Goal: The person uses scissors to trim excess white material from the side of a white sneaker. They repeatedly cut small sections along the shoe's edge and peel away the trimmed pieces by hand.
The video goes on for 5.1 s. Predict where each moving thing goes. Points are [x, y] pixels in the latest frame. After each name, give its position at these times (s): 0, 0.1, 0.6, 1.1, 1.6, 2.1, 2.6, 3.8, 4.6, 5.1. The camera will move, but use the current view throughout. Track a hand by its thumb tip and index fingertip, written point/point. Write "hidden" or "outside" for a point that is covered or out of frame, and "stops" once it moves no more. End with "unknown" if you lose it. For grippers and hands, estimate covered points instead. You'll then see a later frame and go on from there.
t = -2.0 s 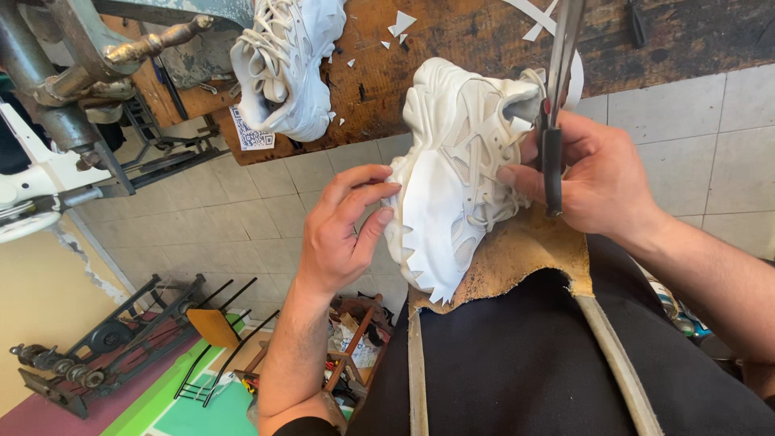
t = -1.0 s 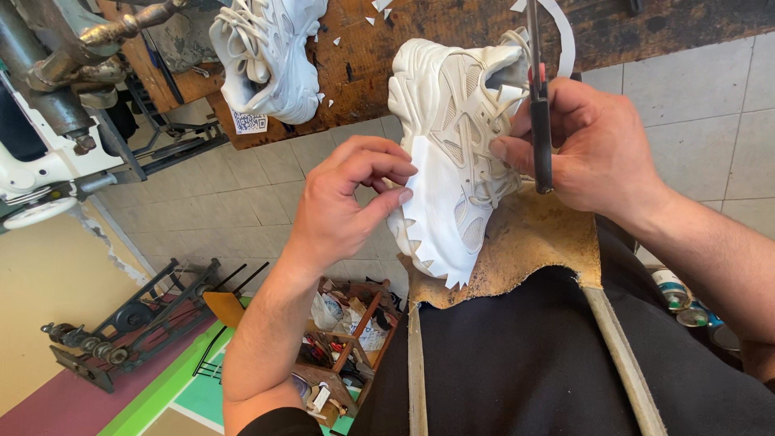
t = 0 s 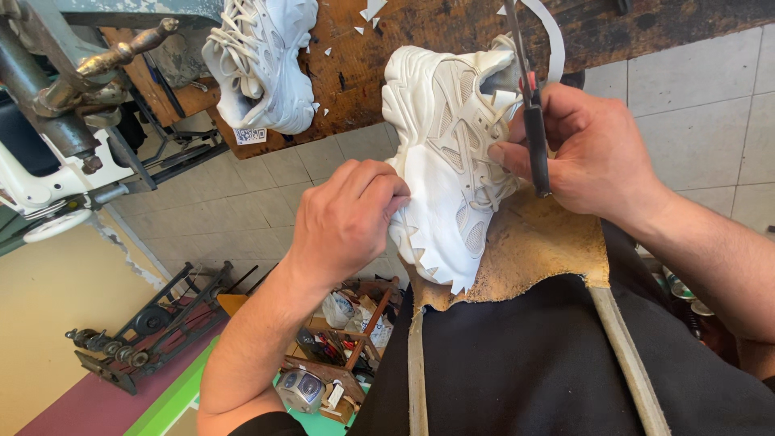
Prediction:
white sneaker with zigzag-edged patch: [446, 163] [447, 163] [455, 160] [455, 157] [455, 158] [479, 154] [458, 155] [442, 157] stops
scissors with black and red handles: [529, 91] [530, 88] [572, 172] [496, 177] [471, 174] [578, 115] [547, 110] [536, 104] [544, 96] [529, 99]
left hand: [400, 184]/[393, 194] [401, 181]/[397, 191] [403, 183]/[392, 184] [400, 166]/[394, 186] [401, 165]/[392, 183] [322, 146]/[321, 143] [399, 181]/[410, 152] [396, 176]/[398, 157] [408, 172]/[404, 125] [405, 150]/[400, 146]
right hand: [493, 157]/[520, 143] [500, 156]/[527, 143] [645, 199]/[673, 173] [563, 197]/[614, 155] [543, 173]/[591, 158] [616, 173]/[652, 141] [514, 162]/[540, 146] [491, 166]/[517, 154] [500, 157]/[528, 151] [497, 156]/[523, 149]

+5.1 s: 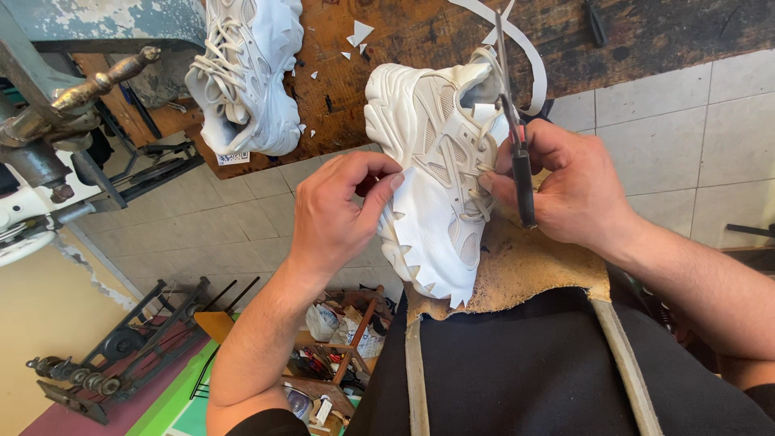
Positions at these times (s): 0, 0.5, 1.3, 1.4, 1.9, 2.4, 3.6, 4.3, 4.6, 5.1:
white sneaker with zigzag-edged patch: [436, 179] [436, 178] [434, 177] [432, 178] [431, 178] [429, 176] [422, 165] [420, 158] stops
scissors with black and red handles: [515, 127] [517, 127] [514, 126] [511, 129] [510, 131] [500, 125] [500, 120] [502, 109] [498, 110] [491, 103]
left hand: [397, 178]/[392, 175] [398, 197]/[401, 180] [397, 196]/[397, 183] [396, 194]/[396, 185] [395, 191]/[392, 167] [399, 188]/[390, 166] [372, 181]/[377, 169] [376, 171]/[376, 149] [377, 172]/[379, 141] [376, 158]/[367, 149]
right hand: [485, 181]/[511, 175] [486, 182]/[510, 177] [484, 181]/[510, 178] [483, 181]/[509, 178] [482, 179]/[508, 175] [476, 177]/[501, 170] [465, 173]/[490, 169] [467, 165]/[490, 162] stops

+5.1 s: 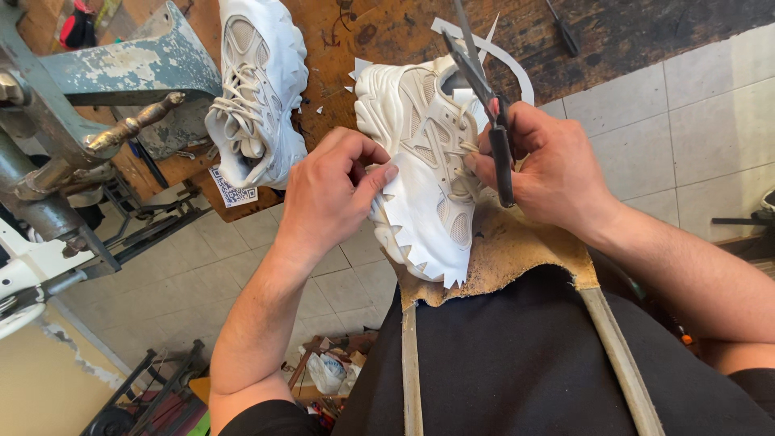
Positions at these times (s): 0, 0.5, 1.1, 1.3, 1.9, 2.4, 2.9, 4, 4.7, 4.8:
white sneaker with zigzag-edged patch: [424, 167] [422, 170] [417, 171] [413, 171] [413, 171] [412, 170] [386, 175] [367, 189] [375, 184] [374, 187]
scissors with black and red handles: [490, 103] [501, 99] [507, 96] [506, 98] [491, 102] [597, 15] outside [538, 42] stops
left hand: [389, 166]/[380, 160] [390, 171]/[389, 151] [384, 172]/[384, 165] [377, 174]/[380, 163] [377, 174]/[374, 151] [365, 168]/[380, 143] [343, 180]/[354, 157] [337, 170]/[342, 168] [339, 179]/[342, 183] [335, 183]/[343, 187]
right hand: [472, 162]/[494, 154] [472, 159]/[492, 152] [469, 161]/[484, 150] [468, 162]/[484, 150] [462, 163]/[476, 149] [618, 69]/[631, 61] [619, 47]/[662, 47] [357, 174]/[360, 157] [370, 159]/[376, 155] [373, 159]/[379, 155]

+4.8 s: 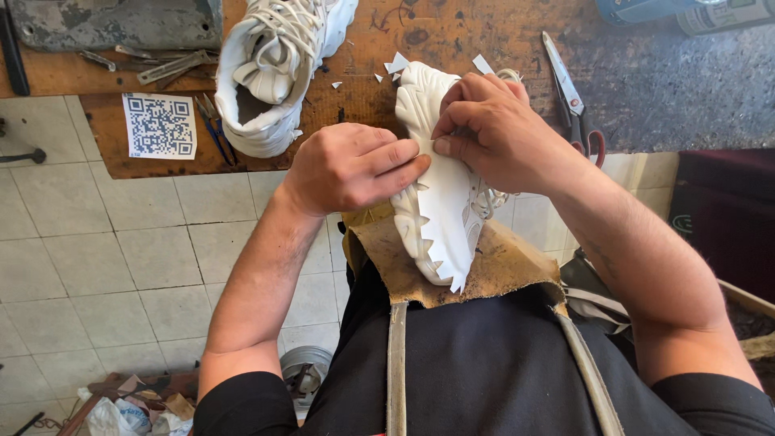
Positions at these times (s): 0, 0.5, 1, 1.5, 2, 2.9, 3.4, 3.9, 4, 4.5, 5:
white sneaker with zigzag-edged patch: [443, 172] [442, 170] [439, 169] [441, 170] [442, 168] [447, 164] [447, 165] [447, 165] [447, 165] [455, 164] [472, 157]
left hand: [416, 153]/[427, 160] [429, 156]/[424, 153] [426, 160]/[417, 155] [419, 176]/[423, 161] [425, 160]/[413, 150] [425, 167]/[427, 164] [428, 168]/[424, 160] [429, 163]/[427, 152] [427, 164]/[426, 153] [425, 160]/[420, 162] [428, 153]/[425, 157]
right hand: [437, 145]/[441, 143] [433, 170]/[440, 161] [421, 175]/[428, 166] [422, 174]/[430, 166] [428, 172]/[430, 159] [431, 168]/[436, 160] [430, 165]/[435, 162] [433, 164]/[434, 161] [434, 164]/[435, 160] [454, 157]/[442, 157] [581, 129]/[584, 118]

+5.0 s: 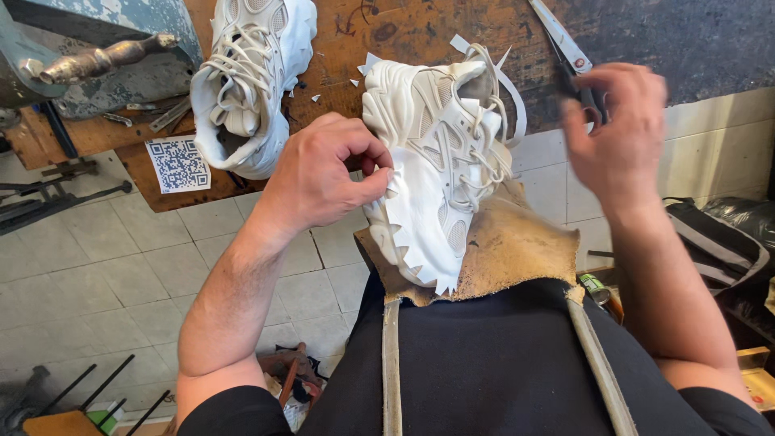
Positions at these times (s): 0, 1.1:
white sneaker with zigzag-edged patch: [430, 167] [453, 167]
scissors with black and red handles: [581, 65] [535, 160]
left hand: [383, 171]/[381, 175] [410, 173]/[410, 175]
right hand: [569, 106]/[571, 93] [596, 182]/[601, 144]

